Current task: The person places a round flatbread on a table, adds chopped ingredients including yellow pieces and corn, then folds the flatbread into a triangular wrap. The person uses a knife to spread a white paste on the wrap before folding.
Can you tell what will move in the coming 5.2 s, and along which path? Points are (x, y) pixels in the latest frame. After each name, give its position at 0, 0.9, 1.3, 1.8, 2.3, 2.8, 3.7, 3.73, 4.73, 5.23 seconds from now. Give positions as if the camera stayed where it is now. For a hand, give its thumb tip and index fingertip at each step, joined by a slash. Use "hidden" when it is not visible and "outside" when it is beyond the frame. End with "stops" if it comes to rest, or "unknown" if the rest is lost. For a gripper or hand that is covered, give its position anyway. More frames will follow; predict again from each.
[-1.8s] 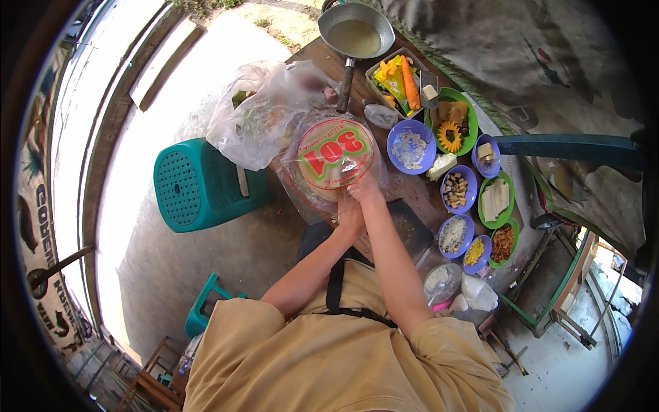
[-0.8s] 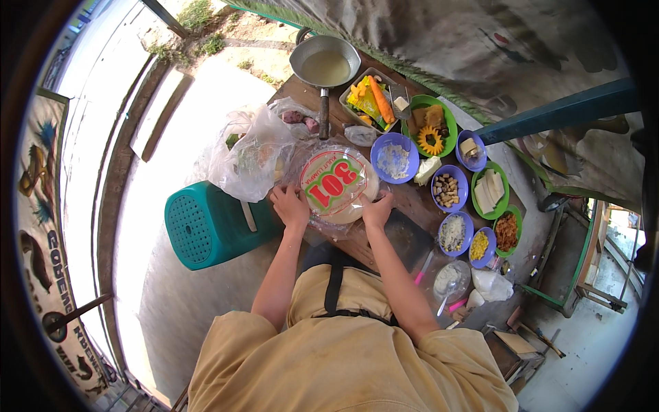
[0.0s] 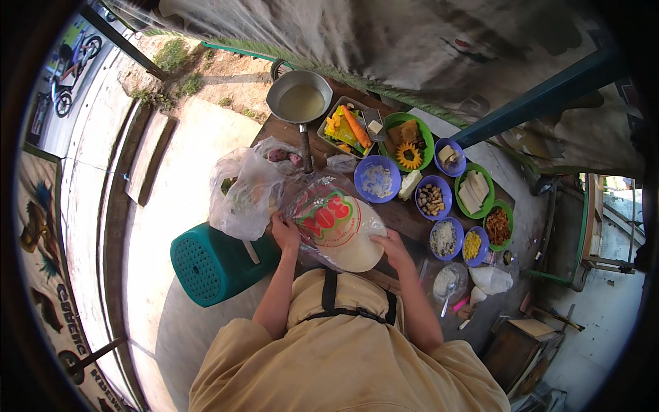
clear plastic package with red 301 logo: (323, 214) (318, 260) (320, 254) stops
stack of round flatbread wrappers: (348, 234) (327, 207) (328, 211) (328, 210) (328, 210) (328, 211) (328, 210) (328, 210) (332, 210) (338, 218)
left hand: (287, 218)/(280, 211) (284, 224)/(282, 221) (324, 237)/(318, 226) (346, 242)/(342, 232) (350, 235)/(344, 232) (351, 234)/(345, 231) (343, 222)/(339, 221) (340, 220)/(336, 220) (316, 212)/(316, 196) (309, 193)/(309, 183)
right hand: (371, 236)/(368, 230) (349, 212)/(348, 205) (349, 225)/(346, 222) (359, 227)/(347, 227) (357, 227)/(348, 228) (356, 227)/(346, 230) (353, 225)/(348, 230) (353, 226)/(348, 230) (341, 231)/(344, 226) (349, 239)/(353, 235)

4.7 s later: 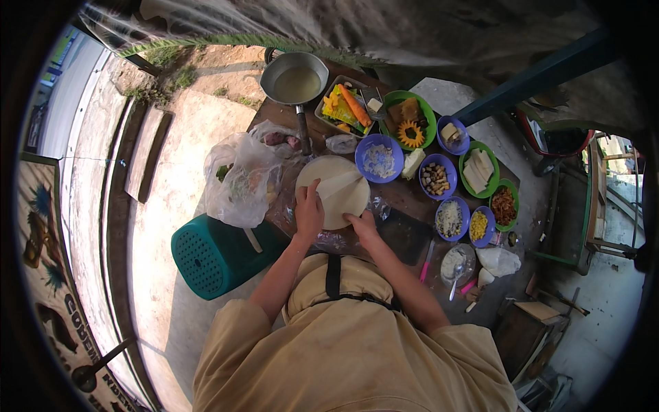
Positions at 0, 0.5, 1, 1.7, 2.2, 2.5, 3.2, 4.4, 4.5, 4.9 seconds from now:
clear plastic package with red 301 logo: (329, 235) (329, 235) (329, 235) (329, 235) (329, 235) (329, 235) (329, 235) (329, 235) (329, 235) (367, 224)
stack of round flatbread wrappers: (334, 193) (340, 200) (338, 204) (342, 213) (345, 216) (351, 209) (391, 223) (329, 210) stops
single thin round flatbread wrapper: (329, 182) (329, 184) (325, 183) (315, 182) (308, 186) (304, 186) (294, 180) (385, 216) (401, 240) (429, 256)
left hand: (316, 195)/(316, 178) (308, 176)/(309, 165) (303, 165)/(303, 156) (295, 159)/(295, 147) (284, 157)/(283, 146) (275, 159)/(272, 146) (257, 148)/(254, 137) (404, 257)/(413, 249) (410, 278)/(418, 271) (387, 245)/(397, 233)
right hand: (344, 214)/(346, 208) (353, 222)/(356, 218) (355, 225)/(359, 221) (361, 232)/(361, 225) (372, 234)/(370, 221) (378, 233)/(375, 213) (418, 247)/(414, 231) (420, 232)/(399, 225) (436, 246)/(418, 239) (436, 256)/(431, 255)

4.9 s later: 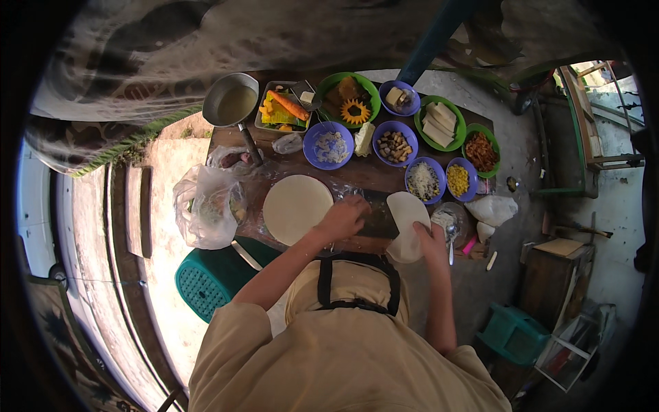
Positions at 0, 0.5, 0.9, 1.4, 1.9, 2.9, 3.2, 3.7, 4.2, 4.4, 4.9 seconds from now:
stack of round flatbread wrappers: (299, 210) (299, 212) (294, 211) (287, 211) (280, 209) stops
single thin round flatbread wrapper: (408, 226) (402, 219) (411, 213) (388, 209) (371, 212) (376, 219) stops
small yellow fruit piece: hidden hidden hidden hidden hidden hidden hidden (266, 103) (372, 208) (377, 218) (371, 210)
left hand: (360, 226)/(367, 212) (306, 186)/(311, 169) (291, 187)/(289, 167) (254, 190)/(255, 175) (298, 196)/(291, 187) (337, 205)/(331, 199) (274, 118)/(261, 112) (272, 111)/(264, 107) (369, 209)/(369, 200) (382, 222)/(378, 214) (359, 220)/(354, 209)
right hand: (415, 224)/(411, 224) (412, 218)/(408, 216) (422, 212)/(418, 208) (398, 208)/(393, 206) (399, 222)/(400, 222) (408, 218)/(414, 216) (402, 215)/(407, 213) (403, 226)/(408, 222) (400, 225)/(402, 222) (390, 218)/(386, 218) (377, 213)/(376, 202)

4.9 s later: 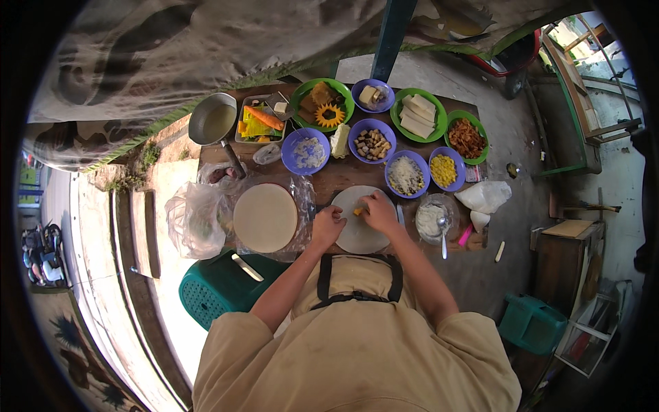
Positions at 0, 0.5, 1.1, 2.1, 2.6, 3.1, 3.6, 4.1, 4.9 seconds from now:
small clear bag of dark sprinkles: (267, 154) (267, 154) (267, 154) (267, 154) (272, 166) (324, 194) (334, 187) (328, 182) (336, 185)
left hand: (344, 222)/(340, 211) (337, 218)/(335, 203) (351, 233)/(358, 215) (286, 171)/(271, 170) (266, 163)/(262, 164) (324, 194)/(321, 189) (335, 194)/(330, 183) (330, 193)/(325, 181) (328, 191)/(327, 186)
right hand: (363, 213)/(361, 202) (365, 219)/(366, 210) (363, 218)/(367, 212) (381, 222)/(384, 220) (321, 193)/(316, 186) (332, 197)/(330, 191) (345, 191)/(345, 187) (338, 185)/(338, 182) (342, 183)/(341, 182)

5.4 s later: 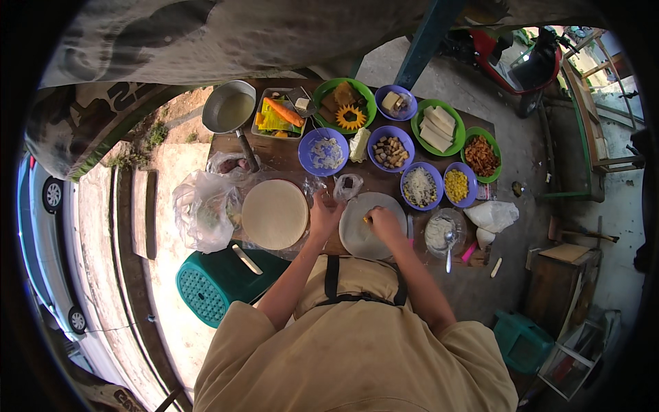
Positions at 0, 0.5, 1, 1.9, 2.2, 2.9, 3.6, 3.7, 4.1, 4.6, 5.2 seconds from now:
left hand: (343, 204)/(329, 193) (344, 219)/(340, 207) (346, 219)/(341, 207) (348, 221)/(342, 209) (339, 203)/(329, 196) (342, 189)/(340, 186) (340, 188)/(334, 185) (339, 187)/(332, 184) (346, 208)/(333, 203) (344, 222)/(337, 208) (341, 222)/(337, 212)
right hand: (371, 221)/(368, 217) (370, 222)/(368, 217) (368, 221)/(366, 217) (378, 222)/(376, 215) (359, 193)/(358, 192) (348, 186)/(349, 185) (352, 180)/(353, 178) (361, 188)/(360, 185) (378, 220)/(375, 216) (376, 223)/(375, 219) (351, 181)/(352, 182)

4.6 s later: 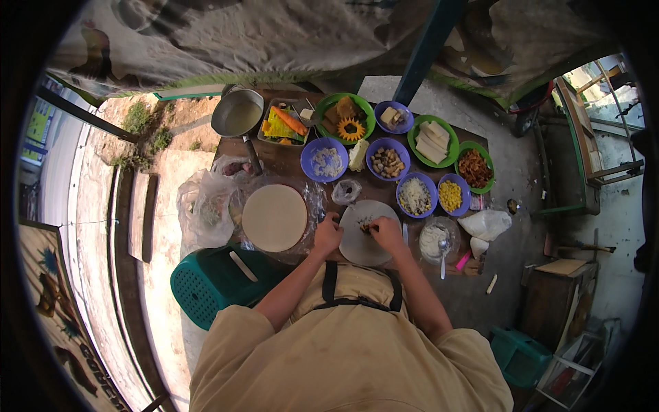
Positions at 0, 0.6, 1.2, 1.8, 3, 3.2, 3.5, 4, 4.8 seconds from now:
left hand: (342, 228)/(335, 215) (339, 229)/(335, 219) (339, 228)/(335, 219) (346, 229)/(341, 217) (361, 234)/(358, 222) (364, 235)/(363, 223) (367, 235)/(365, 222) (343, 229)/(342, 224) (335, 225)/(334, 215)
right hand: (372, 231)/(371, 227) (349, 189)/(350, 191) (348, 187)/(349, 183) (366, 226)/(365, 223) (384, 230)/(386, 226) (384, 226)/(384, 223) (396, 229)/(401, 220) (396, 233)/(401, 225) (376, 212)/(375, 209)

